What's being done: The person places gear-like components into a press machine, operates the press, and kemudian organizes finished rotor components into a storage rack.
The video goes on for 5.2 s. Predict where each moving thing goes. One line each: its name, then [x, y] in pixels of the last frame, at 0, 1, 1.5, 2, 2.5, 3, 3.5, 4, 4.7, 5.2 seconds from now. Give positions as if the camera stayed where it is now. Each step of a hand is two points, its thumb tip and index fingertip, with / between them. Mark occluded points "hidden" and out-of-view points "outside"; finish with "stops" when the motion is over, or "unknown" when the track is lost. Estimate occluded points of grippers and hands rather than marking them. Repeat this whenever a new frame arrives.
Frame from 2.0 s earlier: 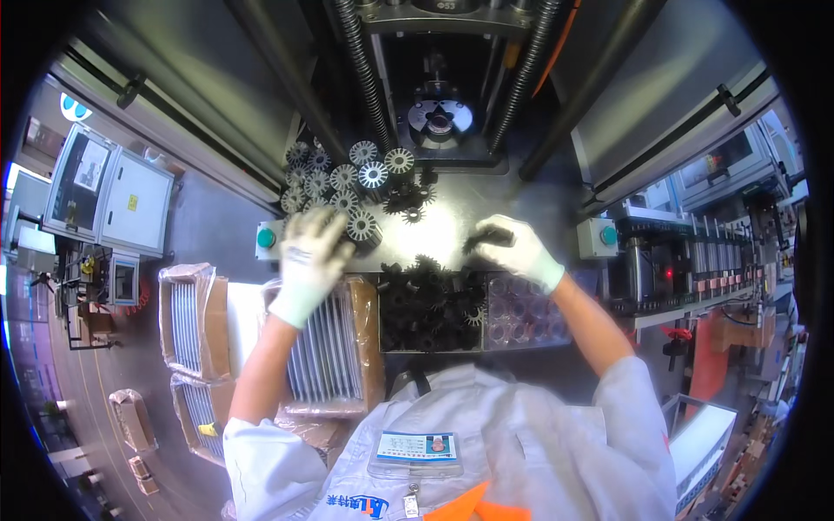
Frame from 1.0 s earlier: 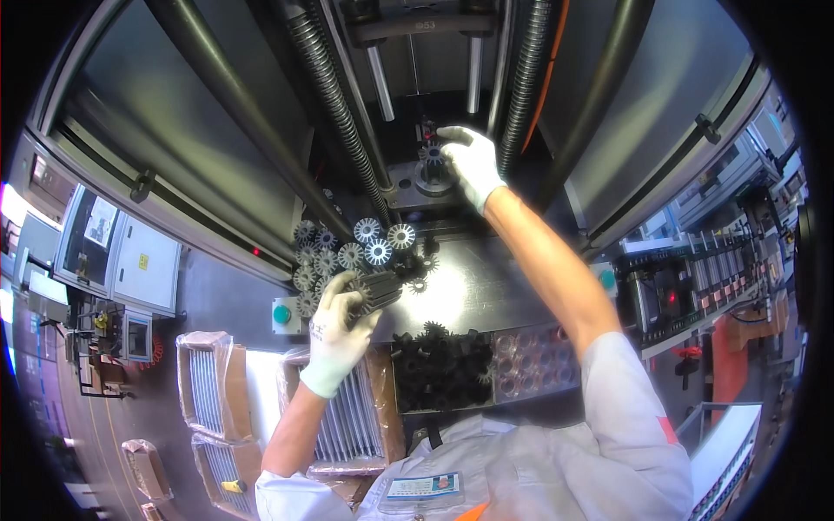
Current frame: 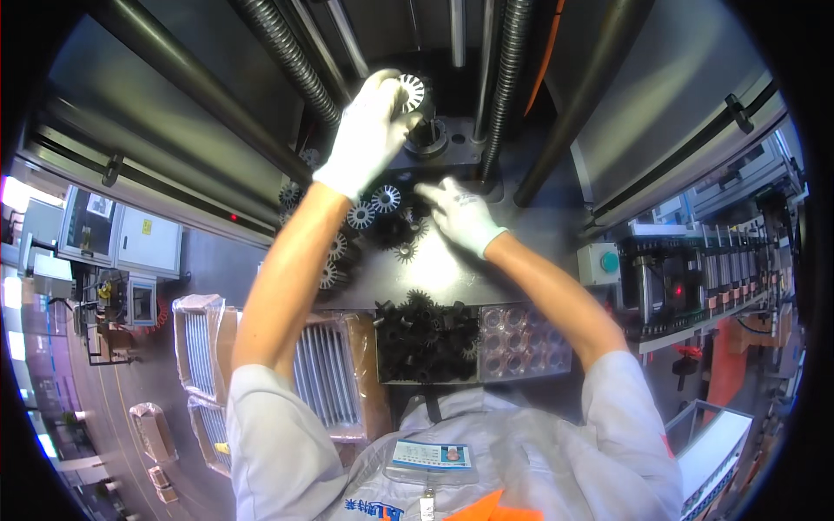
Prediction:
slotted steel rotor core: [408, 99] [427, 126] [427, 126] [427, 126] [427, 126] [427, 126] [427, 126] [427, 126] hidden hidden
black plastic toothed end cap: [420, 208] [452, 236] [456, 137] [426, 98] [429, 117] [429, 117] [429, 117] [429, 117] hidden hidden
steel shaft: hidden hidden hidden [336, 376] [368, 132] [384, 8] [413, 34] [413, 34] hidden hidden
copper commutator: hidden [560, 316] [560, 316] [560, 316] [560, 316] [560, 316] [560, 316] [559, 312] [524, 365] [514, 378]
clear plastic blister tray: [524, 343] [524, 343] [524, 343] [524, 343] [524, 343] [524, 343] [524, 343] [528, 347] [580, 311] [576, 305]
left hand: [415, 117]/[403, 98] [332, 342]/[320, 324] [328, 344]/[322, 329] [344, 399]/[339, 386] [390, 173]/[388, 165] [407, 9]/[418, 26] [540, 323]/[547, 304] [554, 319]/[554, 310] [519, 378]/[511, 357] [512, 389]/[500, 375]
right hand: [437, 210]/[423, 191] [465, 235]/[455, 219] [457, 132]/[450, 115] [446, 104]/[425, 81] [470, 182]/[455, 155] [583, 315]/[580, 300] [614, 285]/[607, 268] [560, 336]/[563, 325] [582, 341]/[579, 341] [566, 316]/[571, 301]

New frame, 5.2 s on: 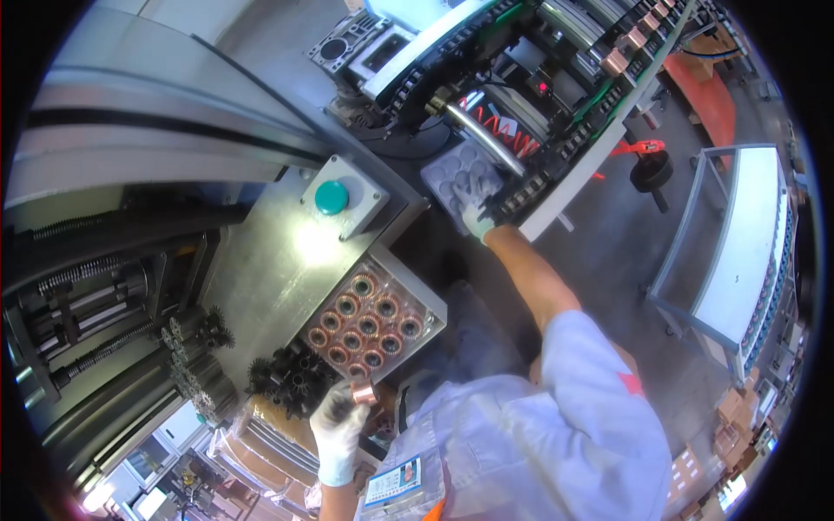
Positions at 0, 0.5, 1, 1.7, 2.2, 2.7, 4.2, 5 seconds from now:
slotted steel rotor core: [139, 269] [139, 269] [139, 269] [139, 269] [139, 269] [139, 269] [139, 269] [152, 245]
copper commutator: [364, 392] [385, 387] [475, 395] [560, 288] hidden hidden [476, 404] [315, 461]
red air blow gun with coiled hose: [641, 147] [641, 147] [624, 133] [741, 120] [730, 53] hidden [639, 146] [639, 146]
left hand: [367, 406]/[359, 388] [390, 395]/[379, 375] [472, 402]/[468, 381] [553, 290]/[548, 290] [549, 293]/[543, 298] [613, 285]/[607, 294] [476, 404]/[474, 397] [322, 462]/[324, 451]
right hand: [461, 204]/[454, 184] [522, 251]/[524, 237] [618, 150]/[612, 121] [736, 118]/[730, 115] [728, 53]/[723, 51] unknown

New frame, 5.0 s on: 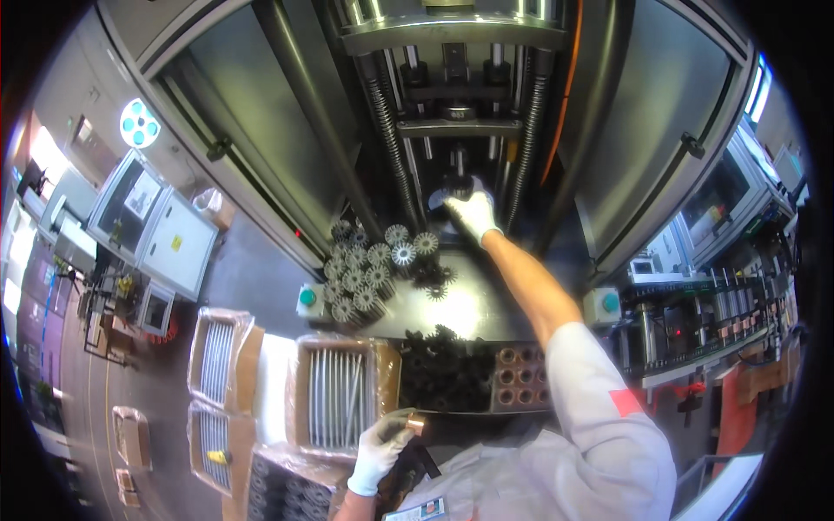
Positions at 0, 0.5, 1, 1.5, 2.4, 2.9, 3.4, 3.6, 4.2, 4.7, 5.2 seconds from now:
slotted steel rotor core: [460, 190] [494, 288] [712, 307] [708, 312] hidden hidden hidden hidden hidden hidden hidden
copper commutator: [414, 425] [440, 262] [449, 203] [451, 205] [455, 210] [457, 213] [457, 213] hidden hidden hidden hidden
black plastic toothed end cap: hidden hidden hidden hidden hidden [441, 280] [462, 300] [483, 305] [469, 181] [460, 179] hidden
slotted steel rotor core: hidden hidden hidden hidden hidden hidden [362, 303] [364, 305] [379, 293] [411, 231] [450, 162]
left hand: [412, 431]/[415, 426] [441, 265]/[434, 262] [450, 209]/[447, 204] [462, 209]/[458, 200] [464, 231]/[457, 208] [428, 240]/[434, 212] [365, 318]/[365, 292] [364, 319]/[362, 299] [377, 316]/[367, 298] [410, 246]/[399, 229] [452, 174]/[443, 157]
right hand: [444, 203]/[468, 177] [484, 309]/[481, 273] [695, 313]/[712, 302] [692, 319]/[705, 305] [512, 343]/[510, 320] [442, 307]/[437, 287] [459, 307]/[455, 300] [480, 312]/[472, 298] [479, 179]/[475, 165] [470, 178]/[468, 167] [448, 256]/[452, 237]

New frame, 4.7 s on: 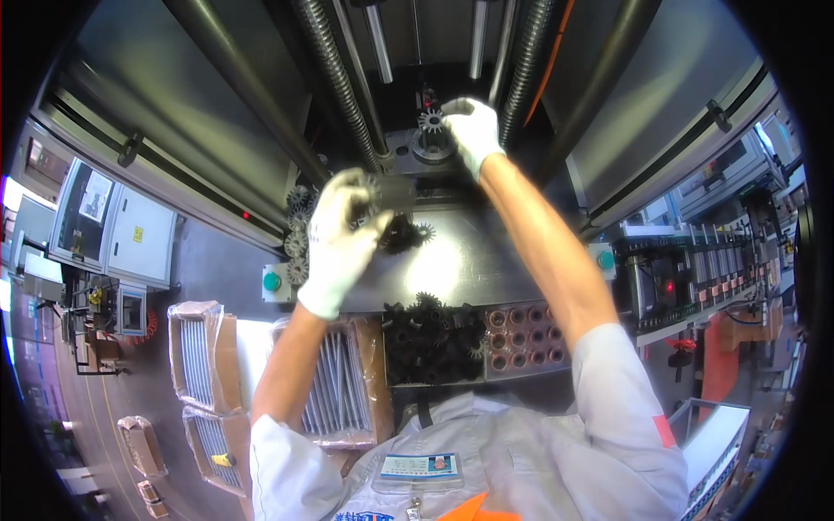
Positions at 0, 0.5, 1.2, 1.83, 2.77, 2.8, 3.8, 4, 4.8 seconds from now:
slotted steel rotor core: [380, 197] [422, 106] [432, 134] [430, 137] [430, 137] [430, 137] [430, 137] [430, 137] hidden
black plastic toothed end cap: hidden hidden [432, 240] [462, 142] [429, 125] [429, 125] [429, 125] [429, 125] hidden
steel shaft: hidden hidden hidden [320, 369] [394, 89] [398, 73] [388, 47] [388, 47] hidden
left hand: [382, 215]/[366, 198] [425, 121]/[413, 101] [424, 153]/[421, 125] [332, 368]/[324, 362] [418, 133]/[418, 129] [426, 108]/[425, 106] [553, 354]/[555, 332] [606, 402]/[605, 384] [735, 383]/[726, 367]
right hand: [446, 121]/[441, 109] [426, 214]/[429, 190] [434, 248]/[428, 233] [457, 143]/[450, 129] [463, 159]/[447, 139] [467, 171]/[452, 151] [599, 258]/[591, 245] [651, 301]/[649, 286] [747, 356]/[744, 348]

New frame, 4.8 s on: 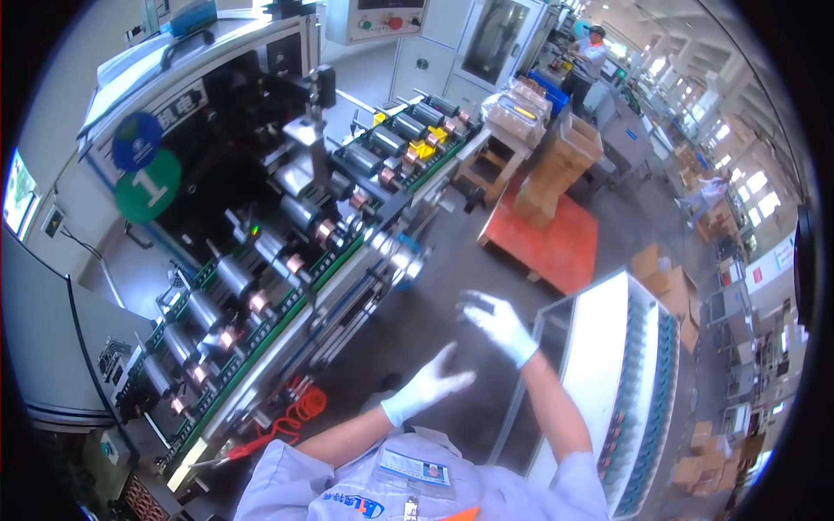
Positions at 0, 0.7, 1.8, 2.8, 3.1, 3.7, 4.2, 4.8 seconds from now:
pair of finished rotors with teal ends: [375, 151] [375, 151] [425, 134] [606, 271] [626, 329] [637, 384] [623, 374] [622, 375]
pair of finished rotors with teal ends: [420, 121] [420, 121] [441, 116] [558, 228] [607, 315] [633, 407] [622, 403] [617, 404]
left hand: [471, 377]/[453, 346] [396, 140]/[357, 158] [447, 111]/[431, 118] [642, 242]/[612, 251] [658, 303]/[637, 327] [654, 383]/[643, 393] [638, 382]/[631, 381] [635, 376]/[636, 384]
right hand: [467, 313]/[462, 296] [441, 96]/[435, 107] [452, 107]/[426, 110] [572, 177]/[573, 225] [631, 280]/[614, 318] [649, 403]/[643, 403] [638, 397]/[624, 414] [631, 397]/[628, 406]

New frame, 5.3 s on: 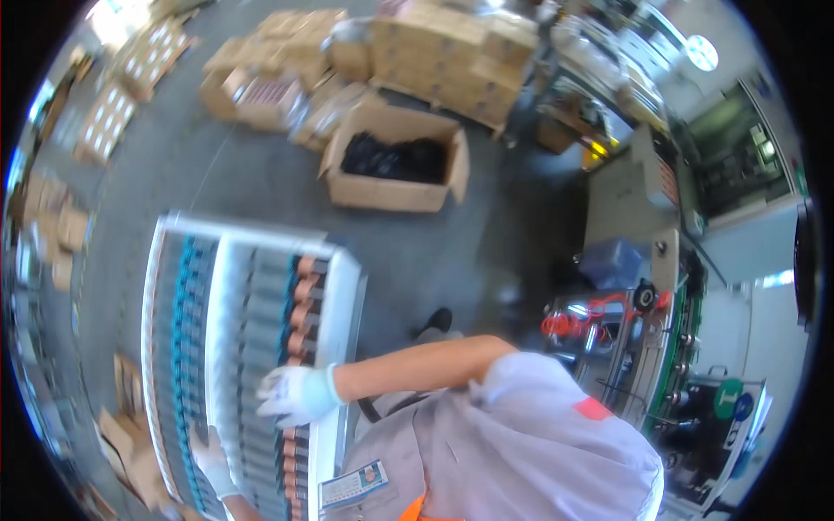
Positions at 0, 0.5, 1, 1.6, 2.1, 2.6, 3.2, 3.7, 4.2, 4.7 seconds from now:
slotted steel rotor core: hidden hidden [717, 177] [717, 177] [718, 183] [725, 178] [711, 252] [689, 331] hidden hidden
copper commutator: hidden hidden [664, 159] [660, 165] [686, 128] [707, 158] [707, 186] stops
left hand: [210, 429]/[196, 422] [503, 203]/[502, 197] [637, 157]/[636, 156] [651, 174]/[650, 170] [680, 130]/[678, 133] [703, 160]/[702, 159] [703, 188]/[704, 189] [697, 188]/[702, 188] [700, 183]/[705, 191] [668, 112]/[675, 115]
right hand: [281, 420]/[264, 408] [543, 220]/[536, 220] [613, 202]/[609, 207] [668, 182]/[665, 188] [710, 181]/[717, 199] [718, 174]/[724, 190] [696, 252]/[696, 272] [677, 328]/[673, 358] [689, 198]/[694, 206] [682, 166]/[683, 168]

